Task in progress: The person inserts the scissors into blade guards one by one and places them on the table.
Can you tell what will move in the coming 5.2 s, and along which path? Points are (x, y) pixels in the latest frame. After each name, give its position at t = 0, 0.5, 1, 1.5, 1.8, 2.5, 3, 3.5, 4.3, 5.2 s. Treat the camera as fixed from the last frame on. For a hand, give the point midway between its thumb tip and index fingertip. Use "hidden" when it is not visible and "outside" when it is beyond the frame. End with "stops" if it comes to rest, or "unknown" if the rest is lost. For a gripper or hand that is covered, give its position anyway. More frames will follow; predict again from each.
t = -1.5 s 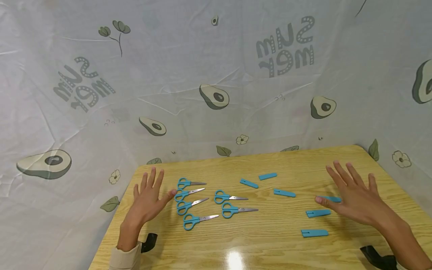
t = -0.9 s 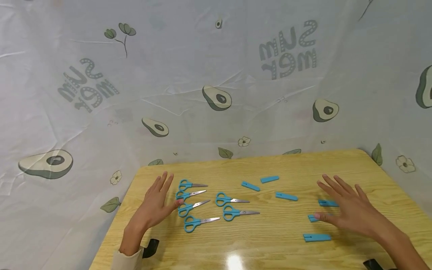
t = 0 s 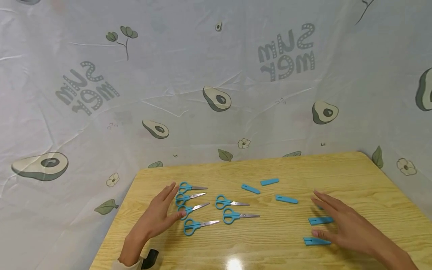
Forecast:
left hand: (187, 198) (189, 202) (192, 207) (194, 211) (196, 213) (199, 222) (201, 221) (200, 225) (200, 230) (197, 220)
right hand: (315, 216) (313, 221) (313, 228) (316, 236) (318, 238) (320, 240) (320, 241) (316, 243) (318, 244) (320, 244)

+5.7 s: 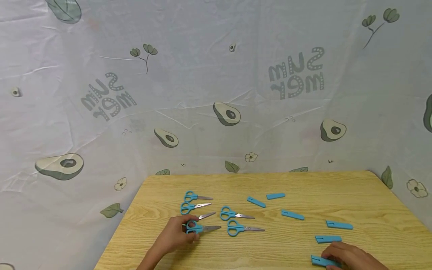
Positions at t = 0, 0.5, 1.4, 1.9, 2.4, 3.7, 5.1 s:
blue-handled scissors: (201, 229) (204, 226) (204, 216) (204, 214) (207, 207) (216, 202) (232, 195)
blue plastic blade guard: (325, 262) (325, 260) (321, 247) (318, 238) (314, 229) (302, 217) (289, 199)
left hand: (204, 229) (205, 222) (205, 213) (205, 210) (208, 203) (216, 198) (232, 191)
right hand: (328, 263) (327, 259) (324, 249) (320, 240) (316, 230) (304, 218) (291, 200)

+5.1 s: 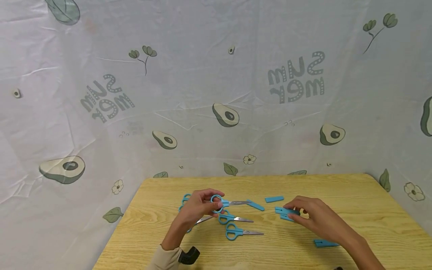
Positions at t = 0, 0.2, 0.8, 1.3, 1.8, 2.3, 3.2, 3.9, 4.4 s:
blue-handled scissors: (227, 203) (228, 204) (231, 211) (235, 211) (238, 210) (238, 210) (239, 210) (241, 211) (243, 213)
blue plastic blade guard: (287, 211) (285, 212) (278, 218) (275, 217) (275, 215) (276, 214) (276, 214) (271, 216) (269, 218)
left hand: (228, 199) (229, 200) (231, 207) (235, 207) (238, 207) (238, 206) (238, 206) (240, 208) (243, 209)
right hand: (289, 213) (287, 213) (281, 220) (278, 219) (277, 216) (279, 216) (279, 215) (272, 217) (271, 218)

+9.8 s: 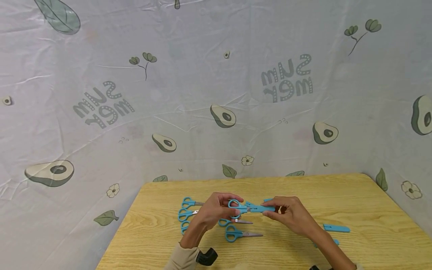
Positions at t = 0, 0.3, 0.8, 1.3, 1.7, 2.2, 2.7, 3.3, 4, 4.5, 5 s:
blue-handled scissors: (246, 208) (246, 208) (248, 210) (249, 212) (250, 215) (253, 225) (256, 242) (257, 250) (258, 256) stops
blue plastic blade guard: (263, 209) (263, 209) (263, 210) (265, 213) (265, 216) (268, 226) (271, 243) (272, 252) (273, 257) stops
left hand: (245, 207) (246, 207) (247, 208) (249, 211) (248, 212) (249, 220) (251, 238) (252, 246) (252, 251) (245, 242) (243, 238)
right hand: (267, 209) (267, 210) (266, 210) (267, 212) (268, 216) (272, 227) (276, 246) (278, 254) (282, 257) (292, 249) (301, 246)

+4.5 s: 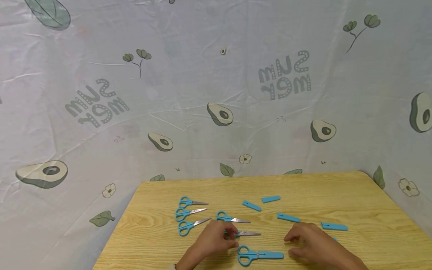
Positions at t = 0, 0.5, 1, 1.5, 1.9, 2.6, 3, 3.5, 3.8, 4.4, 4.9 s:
blue plastic blade guard: (335, 239) (335, 239) (335, 239) (335, 239) (335, 239) (335, 239) (335, 239) (330, 251) (331, 249) (327, 242) (328, 241)
left hand: (243, 242) (240, 238) (239, 233) (240, 233) (240, 234) (240, 234) (238, 234) (239, 234) (238, 235) (236, 235) (236, 230)
right hand: (290, 248) (299, 245) (308, 239) (317, 239) (320, 240) (324, 241) (325, 243) (325, 245) (326, 245) (323, 241) (322, 241)

